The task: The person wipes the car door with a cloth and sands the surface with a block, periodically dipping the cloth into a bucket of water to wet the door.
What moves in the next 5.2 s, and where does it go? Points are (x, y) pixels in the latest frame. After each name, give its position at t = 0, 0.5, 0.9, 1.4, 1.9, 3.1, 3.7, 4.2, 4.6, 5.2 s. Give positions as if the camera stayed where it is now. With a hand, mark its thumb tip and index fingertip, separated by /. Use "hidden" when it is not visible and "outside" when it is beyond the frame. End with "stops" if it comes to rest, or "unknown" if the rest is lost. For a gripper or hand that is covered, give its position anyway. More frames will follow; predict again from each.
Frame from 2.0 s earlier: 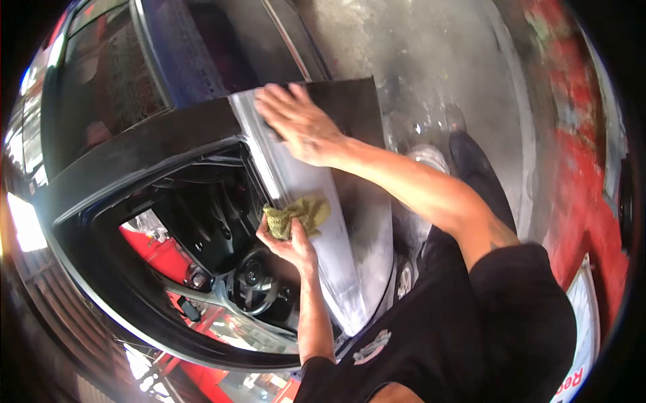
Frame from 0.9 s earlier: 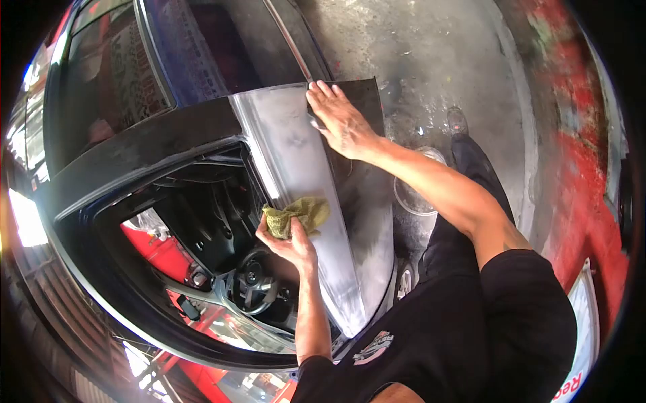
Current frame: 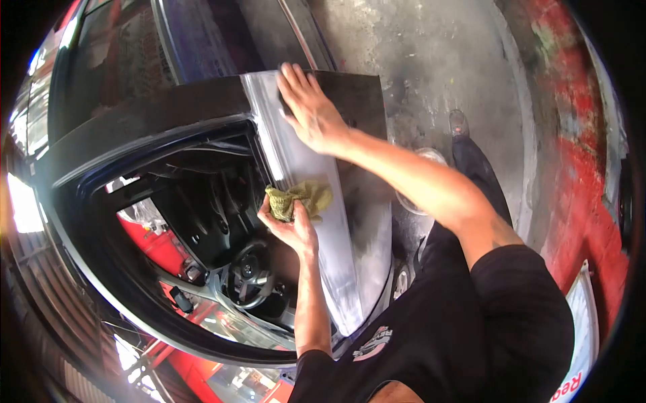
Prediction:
black sanding block: (291, 96) (304, 137) (302, 119) (311, 94) (309, 100) (310, 94) (307, 92) (297, 104) (299, 100) (262, 93)
right hand: (286, 119)/(281, 76) (302, 157)/(294, 119) (300, 139)/(295, 102) (299, 102)/(308, 72) (296, 115)/(302, 82) (308, 109)/(297, 76) (308, 111)/(302, 77) (292, 120)/(287, 85) (299, 116)/(290, 82) (263, 119)/(252, 81)

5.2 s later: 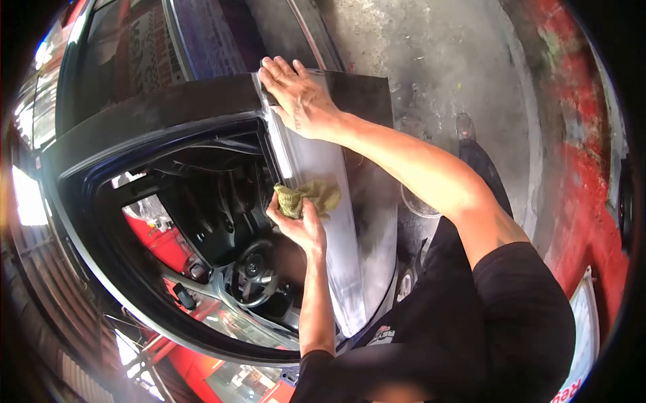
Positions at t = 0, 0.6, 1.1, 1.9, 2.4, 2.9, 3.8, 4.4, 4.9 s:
black sanding block: (276, 91) (319, 100) (327, 98) (316, 88) (317, 93) (321, 105) (308, 86) (309, 86) (320, 107)
right hand: (276, 116)/(266, 78) (308, 114)/(316, 81) (318, 108)/(321, 78) (312, 104)/(311, 75) (311, 109)/(311, 79) (318, 121)/(316, 93) (306, 102)/(306, 72) (309, 106)/(310, 74) (312, 123)/(316, 91)

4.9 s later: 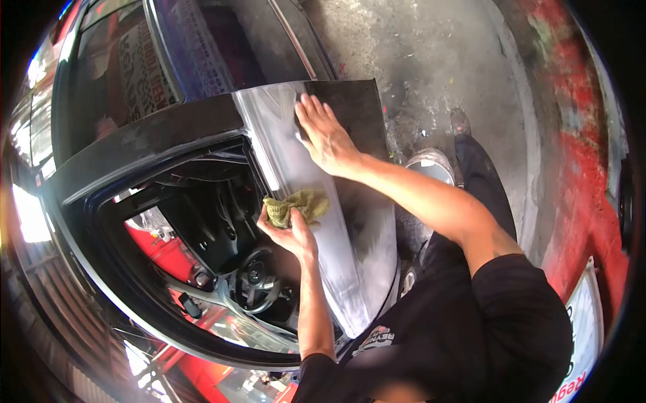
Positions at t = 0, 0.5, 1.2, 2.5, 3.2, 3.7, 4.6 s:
yellow-green cloth: (296, 208) (292, 208) (273, 191) (296, 179) (359, 290) (380, 326) (343, 306)
black sanding block: (304, 118) (290, 101) (455, 94) (538, 145) (533, 164) (509, 147) (489, 104)
car door with grey primer: (320, 194) (320, 194) (303, 193) (306, 203) (337, 239) stops
left hand: (291, 208)/(269, 204) (290, 210)/(266, 207) (277, 191)/(249, 186) (299, 175)/(288, 160) (374, 297)/(371, 290) (374, 331)/(370, 333) (346, 295)/(330, 301)
right hand: (297, 135)/(299, 102) (281, 116)/(283, 81) (451, 94)/(451, 89) (539, 134)/(539, 132) (527, 156)/(528, 158) (503, 143)/(504, 136) (475, 104)/(481, 95)

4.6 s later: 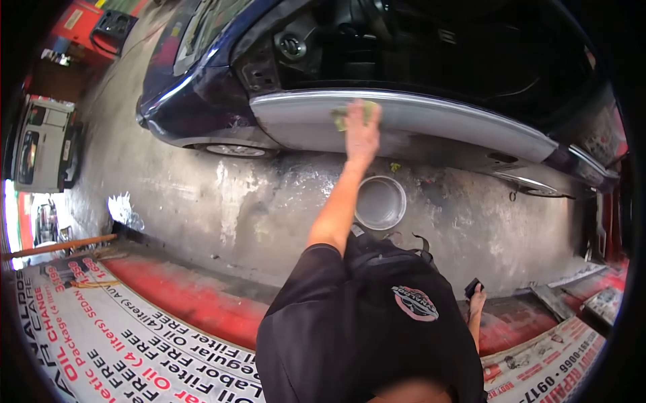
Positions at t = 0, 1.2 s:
yellow-green cloth: (355, 115) (487, 219)
black sanding block: (472, 288) (481, 248)
left hand: (374, 126)/(377, 105) (492, 219)/(496, 200)
right hand: (479, 282)/(475, 284) (492, 248)/(480, 240)

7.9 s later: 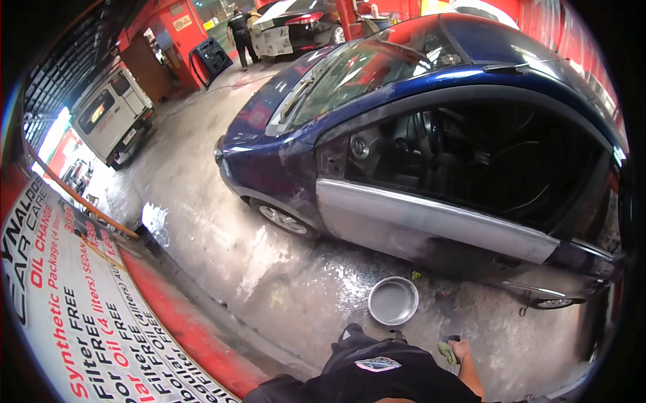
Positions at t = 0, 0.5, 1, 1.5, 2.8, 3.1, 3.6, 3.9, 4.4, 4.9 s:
yellow-green cloth: (447, 353) (445, 346) (442, 354) (446, 363) (458, 363) (456, 367) (455, 365) (456, 365) (451, 368) (450, 370)
black sanding block: (454, 340) (450, 332) (448, 340) (452, 351) (464, 350) (462, 354) (460, 353) (461, 353) (456, 357) (455, 358)
right hand: (449, 343)/(451, 345) (448, 334)/(451, 335) (445, 341)/(445, 342) (449, 353)/(449, 355) (462, 352)/(463, 352) (462, 355)/(461, 357) (460, 355)/(459, 356) (461, 354)/(460, 356) (454, 360)/(455, 362) (453, 360)/(459, 360)

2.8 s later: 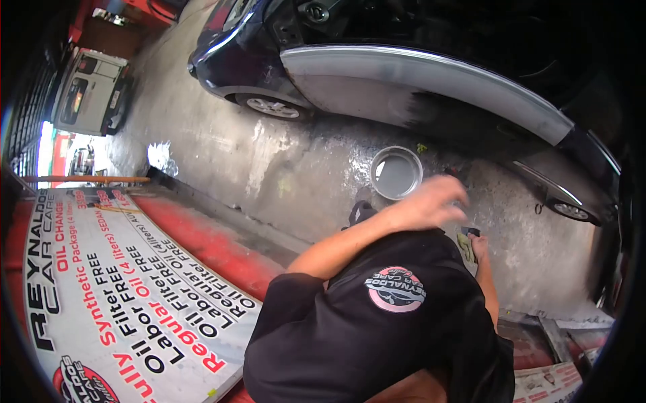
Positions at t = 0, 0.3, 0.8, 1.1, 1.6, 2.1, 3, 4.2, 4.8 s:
yellow-green cloth: (465, 248) (464, 252) (463, 251) (464, 250) (460, 255) (458, 256) (454, 256) (436, 164) (457, 181)
black sanding block: (471, 233) (469, 238) (469, 236) (469, 237) (465, 241) (463, 243) (461, 245) (459, 168) (466, 174)
left hand: (461, 219)/(463, 202) (375, 213)/(371, 208) (364, 216)/(361, 216) (381, 213)/(378, 209) (377, 224)/(379, 220) (393, 218)/(388, 221) (383, 220)/(383, 219) (442, 155)/(439, 154) (468, 168)/(463, 168)
right hand: (470, 235)/(471, 236) (469, 239)/(469, 241) (468, 238)/(467, 241) (468, 238)/(468, 239) (462, 244)/(464, 247) (461, 244)/(469, 246) (458, 246)/(465, 248) (472, 165)/(471, 165) (472, 174)/(468, 165)

